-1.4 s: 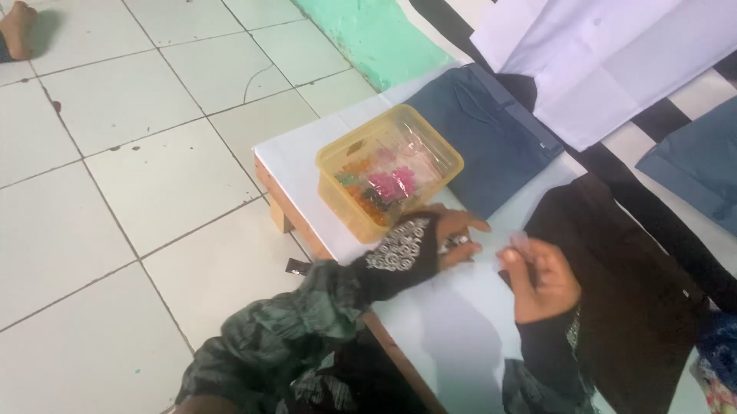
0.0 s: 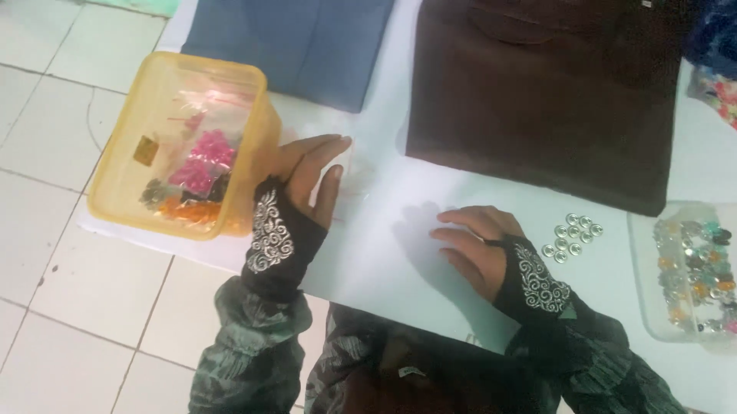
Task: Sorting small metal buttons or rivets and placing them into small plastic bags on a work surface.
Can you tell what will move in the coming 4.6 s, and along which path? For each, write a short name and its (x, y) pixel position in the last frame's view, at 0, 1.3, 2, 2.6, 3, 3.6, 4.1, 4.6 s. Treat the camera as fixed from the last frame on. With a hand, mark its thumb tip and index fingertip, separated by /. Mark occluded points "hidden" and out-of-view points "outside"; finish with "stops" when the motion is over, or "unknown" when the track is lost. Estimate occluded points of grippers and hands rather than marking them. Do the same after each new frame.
small clear zip bag: hidden (339, 167) (338, 171) (511, 184) (538, 184) (540, 176) (532, 177) (513, 182)
left hand: (333, 162)/(346, 141) (327, 186)/(315, 148) (331, 187)/(307, 144) (502, 186)/(503, 184) (524, 196)/(517, 185) (543, 193)/(531, 188) (534, 202)/(519, 189) (525, 221)/(538, 160)
right hand: (447, 250)/(435, 236) (348, 149)/(345, 139) (353, 158)/(354, 154) (513, 193)/(519, 172) (558, 195)/(565, 174) (557, 186)/(554, 185) (547, 192)/(551, 188) (530, 199)/(527, 190)

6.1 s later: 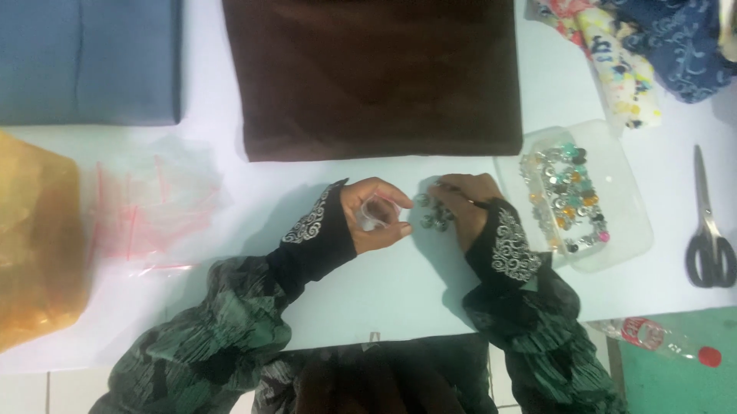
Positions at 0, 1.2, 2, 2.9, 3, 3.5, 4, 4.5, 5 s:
left hand: (408, 225)/(410, 200) (405, 232)/(407, 203) (402, 231)/(405, 206) (406, 232)/(409, 208) (403, 229)/(407, 205) (404, 228)/(410, 204) (405, 229)/(410, 205) (411, 231)/(403, 216) (399, 231)/(405, 206)
right hand: (441, 206)/(430, 196) (435, 223)/(425, 202) (445, 206)/(439, 200) (472, 196)/(457, 192) (465, 195)/(451, 193) (438, 198)/(429, 199) (445, 199)/(432, 203) (419, 191)/(399, 193) (422, 196)/(416, 185)

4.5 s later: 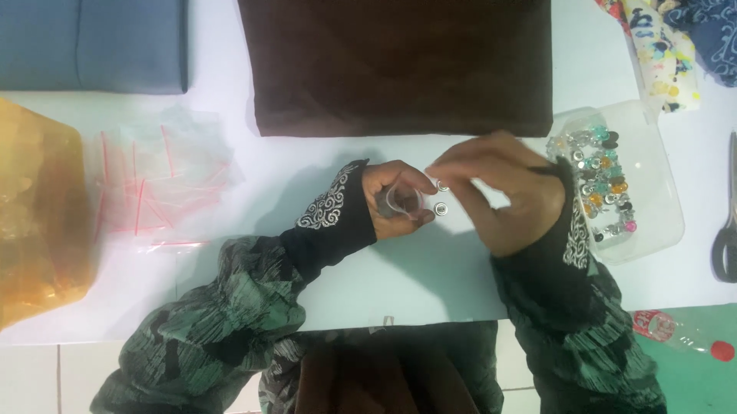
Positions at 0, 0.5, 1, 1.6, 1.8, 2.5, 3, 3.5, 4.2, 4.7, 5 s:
small clear zip bag: (400, 199) (397, 198) (397, 199) (400, 202) (399, 202) (402, 204) (404, 203) (392, 194) (421, 136) (414, 167) (402, 165)
bunch of silver metal buttons: (441, 198) (441, 198) (441, 198) (441, 198) (441, 198) (449, 202) (456, 204) (436, 173) (412, 134) (417, 158) (417, 157)
left hand: (434, 215)/(428, 199) (423, 215)/(431, 189) (423, 214)/(433, 189) (435, 221)/(431, 199) (431, 222)/(436, 197) (428, 219)/(438, 194) (432, 220)/(441, 192) (429, 206)/(421, 185) (408, 175)/(410, 149) (415, 192)/(419, 173) (407, 174)/(403, 150)
right hand: (451, 173)/(430, 174) (445, 179)/(439, 167) (444, 172)/(440, 175) (463, 199)/(456, 199) (471, 215)/(466, 216) (454, 213)/(446, 210) (463, 195)/(459, 190) (389, 231)/(399, 200) (442, 141)/(462, 91) (440, 143)/(440, 136) (422, 156)/(425, 150)

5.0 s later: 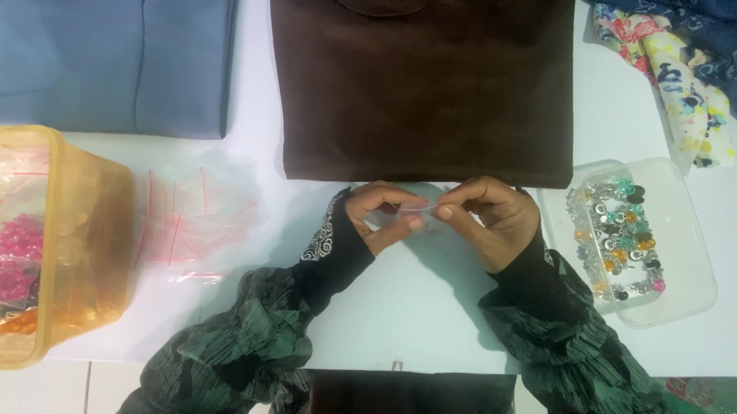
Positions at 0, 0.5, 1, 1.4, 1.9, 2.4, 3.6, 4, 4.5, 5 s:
small clear zip bag: (419, 215) (422, 219) (434, 197) (426, 205) (428, 189) (423, 218) (417, 216) (425, 210) (334, 246) outside
bunch of silver metal buttons: (425, 229) (429, 227) (432, 225) (423, 225) (424, 215) (422, 229) (416, 227) (421, 233) (335, 264) outside
left hand: (423, 224)/(421, 201) (419, 217)/(420, 210) (435, 236)/(429, 205) (437, 241)/(434, 207) (423, 219)/(417, 192) (420, 211)/(419, 200) (415, 211)/(416, 201) (408, 228)/(416, 214) (295, 284)/(315, 260) outside
right hand: (439, 208)/(442, 202) (434, 221)/(434, 216) (444, 199)/(442, 198) (442, 199)/(438, 200) (434, 205)/(436, 195) (435, 208)/(434, 201) (450, 205)/(441, 198) (439, 206)/(438, 202) (349, 233)/(361, 227) outside

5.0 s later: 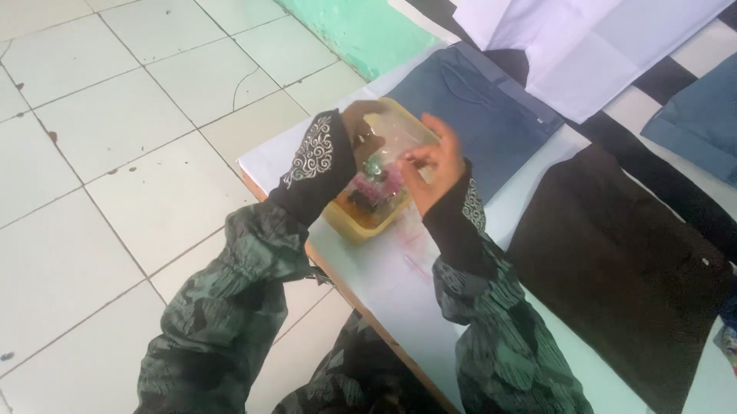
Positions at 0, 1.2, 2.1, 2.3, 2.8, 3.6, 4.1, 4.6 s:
left hand: (398, 150)/(397, 124) outside outside outside outside outside outside outside
right hand: (401, 163)/(430, 116) outside outside outside outside outside outside outside

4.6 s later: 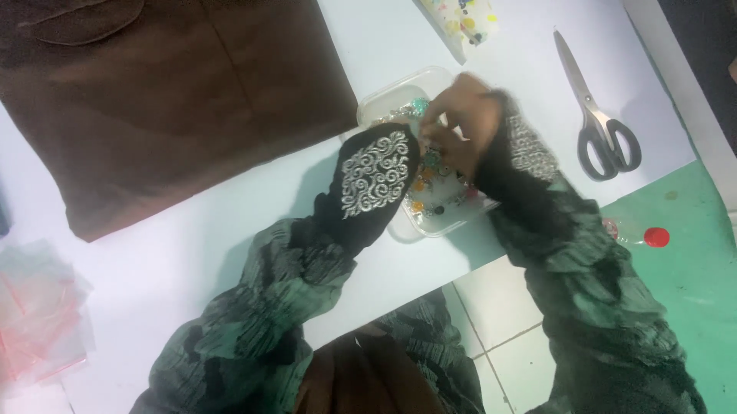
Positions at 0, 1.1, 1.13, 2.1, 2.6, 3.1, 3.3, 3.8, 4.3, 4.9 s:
bunch of dark metal buttons: hidden hidden hidden hidden hidden hidden hidden (489, 137) (459, 162) (264, 218)
left hand: (359, 174)/(377, 136) (423, 148)/(420, 145) (422, 146)/(418, 140) (367, 193)/(419, 145) (441, 205)/(419, 156) (431, 183)/(423, 152) (422, 159)/(418, 138) (437, 144)/(442, 134) (381, 138)/(399, 130) (217, 212)/(237, 200)
right hand: (444, 154)/(433, 144) (433, 155)/(440, 154) (432, 155)/(439, 153) (455, 134)/(460, 135) (456, 151)/(455, 146) (443, 152)/(446, 161) (451, 141)/(449, 144) (496, 133)/(477, 141) (475, 124)/(437, 137) (283, 183)/(261, 179)

